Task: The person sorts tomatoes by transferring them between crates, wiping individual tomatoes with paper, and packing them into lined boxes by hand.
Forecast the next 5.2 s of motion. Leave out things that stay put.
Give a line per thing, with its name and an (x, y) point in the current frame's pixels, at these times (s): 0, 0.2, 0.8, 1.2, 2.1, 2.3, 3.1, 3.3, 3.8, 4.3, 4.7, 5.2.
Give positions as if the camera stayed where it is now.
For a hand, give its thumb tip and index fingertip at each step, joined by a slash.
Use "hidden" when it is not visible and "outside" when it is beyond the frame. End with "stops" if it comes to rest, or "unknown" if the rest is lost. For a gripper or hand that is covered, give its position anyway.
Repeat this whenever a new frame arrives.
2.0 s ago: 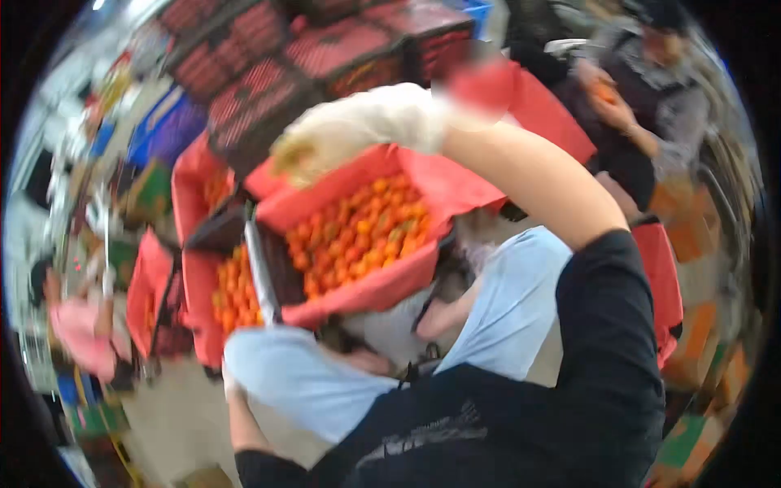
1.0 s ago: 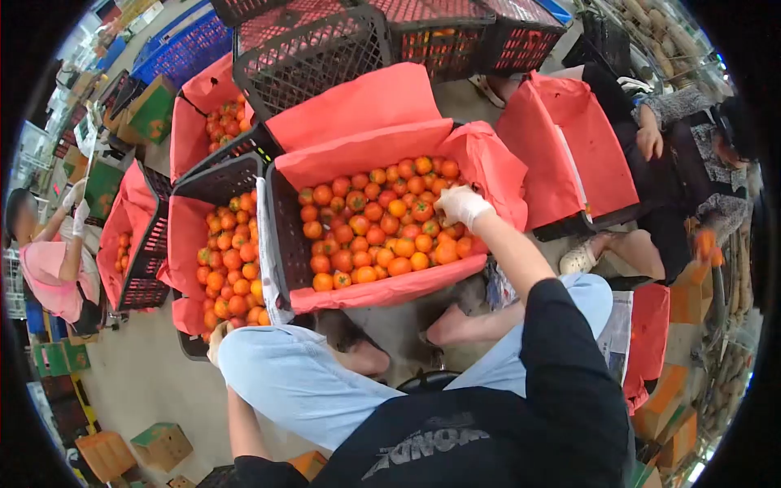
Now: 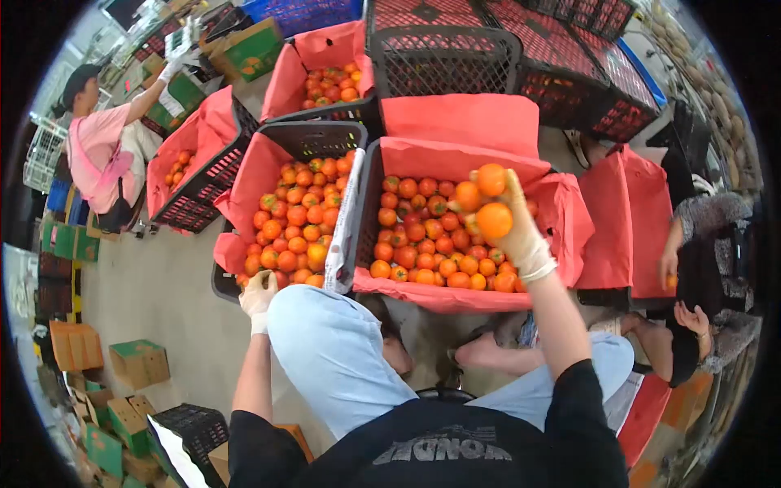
three tomatoes: (486, 199) (397, 200) (289, 202) (286, 150) hidden hidden hidden hidden hidden hidden hidden hidden
orange-red tomato: hidden hidden hidden hidden (260, 216) (304, 183) hidden hidden hidden (576, 263) (570, 268) (562, 273)
red paper crate liner: (564, 222) (564, 222) (564, 222) (564, 222) (564, 222) (564, 222) (552, 227) (554, 228) (554, 223) (589, 219) (558, 231) (565, 228)
left hand: (272, 273)/(268, 273) (272, 275)/(268, 274) (267, 274)/(264, 273) (269, 274)/(264, 273) (274, 217)/(255, 209) (307, 197)/(296, 168) (583, 260)/(589, 250) (583, 273)/(588, 254) (571, 248)/(569, 243) (574, 237)/(578, 261) (570, 244)/(574, 255) (571, 250)/(570, 259)
right hand: (517, 171)/(475, 172) (437, 161)/(379, 180) (274, 181)/(275, 175) (275, 156)/(281, 144) (564, 317)/(551, 313) (571, 281)/(555, 272) (601, 264)/(605, 263) (601, 258)/(601, 257) (590, 268)/(607, 244) (613, 269)/(612, 257) (600, 262)/(604, 250) (592, 258)/(595, 250)

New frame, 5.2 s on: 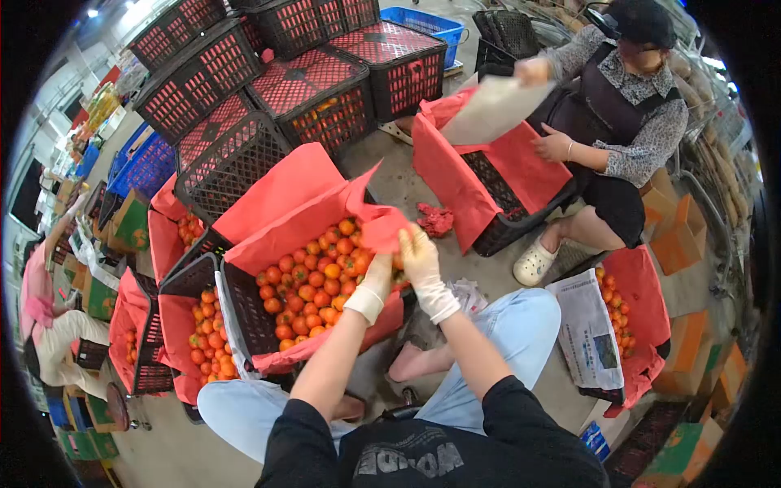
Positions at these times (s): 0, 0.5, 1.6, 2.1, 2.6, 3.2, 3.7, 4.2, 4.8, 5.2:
red paper crate liner: (381, 223) (403, 196) (400, 211) stops
pair of tomatoes: hidden hidden (205, 271) (181, 284) (188, 289) (165, 300) hidden hidden hidden hidden
yellow-orange blemished tomato: hidden hidden hidden hidden hidden (293, 280) (225, 293) (205, 278) (195, 291) (218, 289)
left hand: (386, 239)/(401, 243) (192, 366)/(181, 359) (176, 268)/(209, 252) (151, 289)/(175, 268) (159, 293)/(184, 271) (147, 324)/(156, 300) (210, 299)/(222, 281) (161, 311)/(168, 287) (183, 303)/(185, 283) (203, 295)/(208, 284)
right hand: (399, 233)/(405, 222) (381, 229)/(389, 195) (207, 275)/(193, 242) (298, 306)/(295, 300) (296, 290)/(298, 290) (289, 289)/(285, 277) (230, 309)/(219, 274) (232, 262)/(216, 270) (206, 309)/(190, 271) (219, 309)/(211, 272)

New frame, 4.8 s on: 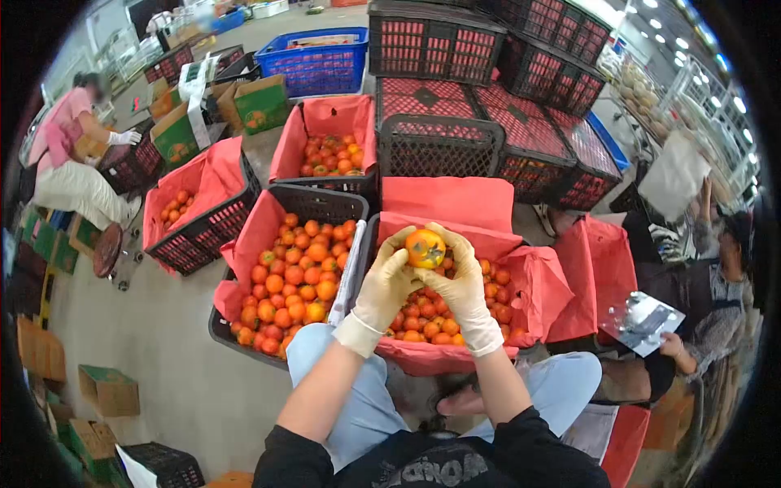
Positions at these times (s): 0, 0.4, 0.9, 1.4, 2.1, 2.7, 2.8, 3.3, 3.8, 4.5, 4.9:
yellow-orange blemished tomato: (425, 249) (451, 265) (419, 336) hidden hidden hidden hidden hidden hidden hidden hidden
pair of tomatoes: hidden hidden hidden hidden hidden (380, 247) (370, 241) (369, 237) (366, 239) (301, 245) hidden
pair of tomatoes: hidden hidden hidden hidden hidden hidden hidden hidden hidden (432, 259) (309, 227)
left hand: (403, 249)/(410, 230) (430, 259)/(433, 250) (362, 233)/(357, 217) (348, 229)/(340, 214) (362, 225)/(357, 214) (336, 225)/(380, 219) (326, 223)/(368, 217) (327, 220)/(364, 211) (323, 220)/(358, 215) (262, 234)/(297, 220) (245, 317)/(237, 310)
right hand: (420, 272)/(437, 228) (440, 284)/(455, 246) (412, 316)/(405, 320) (431, 209)/(418, 212) (419, 280)/(427, 264) (418, 245)/(416, 228) (403, 295)/(404, 281) (401, 328)/(405, 308) (402, 326)/(399, 305) (447, 234)/(412, 245) (341, 203)/(326, 206)

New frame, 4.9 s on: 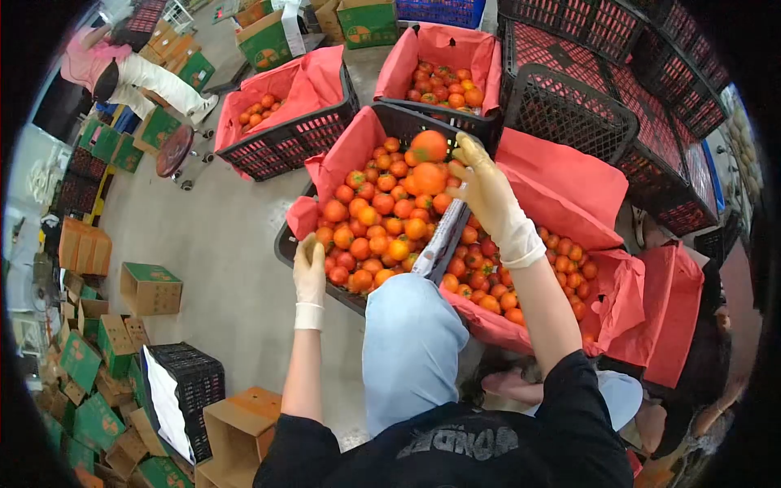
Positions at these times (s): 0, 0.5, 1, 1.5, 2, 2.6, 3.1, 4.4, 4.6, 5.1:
left hand: (321, 244)/(313, 234) (372, 200)/(369, 189) (393, 185)/(384, 171) (411, 206)/(407, 183) (363, 272)/(364, 261) (369, 271)/(365, 259) (370, 270)/(368, 260) (369, 271)/(361, 250) stops
right hand: (475, 145)/(453, 143) (505, 297)/(507, 291) (510, 279)/(510, 274) (501, 230)/(515, 230) (494, 226)/(499, 203) (485, 229)/(492, 199) (512, 234)/(503, 224) (520, 253)/(515, 234) (520, 252)/(512, 237) (528, 248)/(524, 232)

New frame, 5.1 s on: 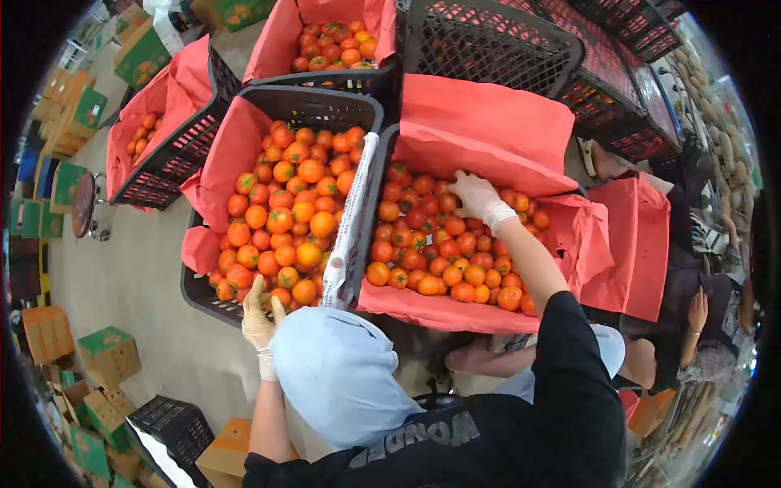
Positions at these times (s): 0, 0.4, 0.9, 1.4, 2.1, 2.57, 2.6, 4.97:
pair of tomatoes: (451, 199) (466, 208) hidden hidden hidden hidden hidden hidden
left hand: (277, 299)/(258, 280) (278, 297)/(258, 278) (277, 295)/(267, 282) (278, 295)/(269, 283) (277, 295)/(269, 285) (276, 297)/(270, 285) (276, 297)/(270, 285) (396, 222)/(377, 175)
right hand: (463, 212)/(455, 193) (498, 203)/(447, 193) (444, 221)/(447, 211) (439, 254)/(437, 186) (431, 199)/(431, 190) (394, 222)/(390, 190) (393, 222)/(390, 191) (479, 128)/(461, 134)

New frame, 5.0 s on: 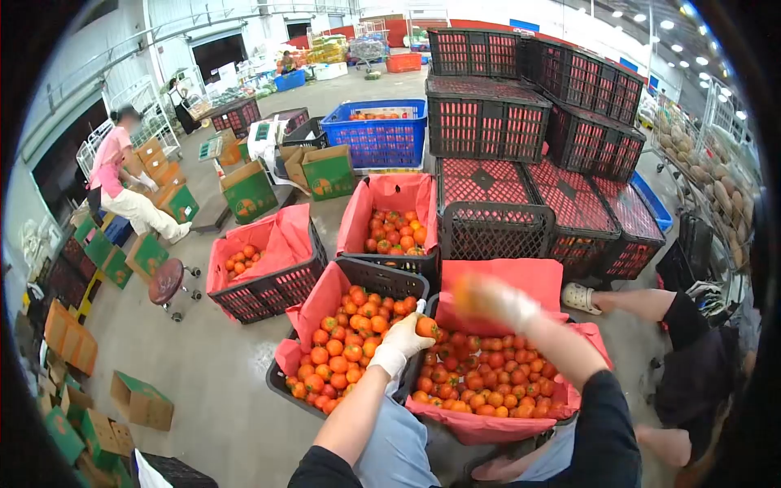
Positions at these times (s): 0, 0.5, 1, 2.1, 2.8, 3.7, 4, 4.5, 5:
orange-red tomato with stem: (426, 327) (434, 329) (505, 358) hidden (532, 388) (533, 399) (534, 403) (530, 400) (526, 397)
crumpled white wiping paper: hidden hidden hidden (534, 373) (557, 371) (555, 394) (550, 388) (527, 395) (550, 393)
left hand: (433, 341)/(424, 318) (439, 345)/(436, 322) (505, 377)/(511, 346) (522, 394)/(529, 373) (536, 400)/(539, 369) (540, 408)/(547, 370) (534, 418)/(538, 382) (511, 380)/(524, 379) (523, 376)/(531, 395)
right hand: (476, 288)/(466, 293) (507, 341)/(498, 338) (587, 400)/(575, 396) (533, 383)/(544, 368) (560, 384)/(567, 372) (571, 402)/(577, 386) (551, 391)/(555, 381) (529, 405)/(540, 386) (558, 393)/(559, 382)

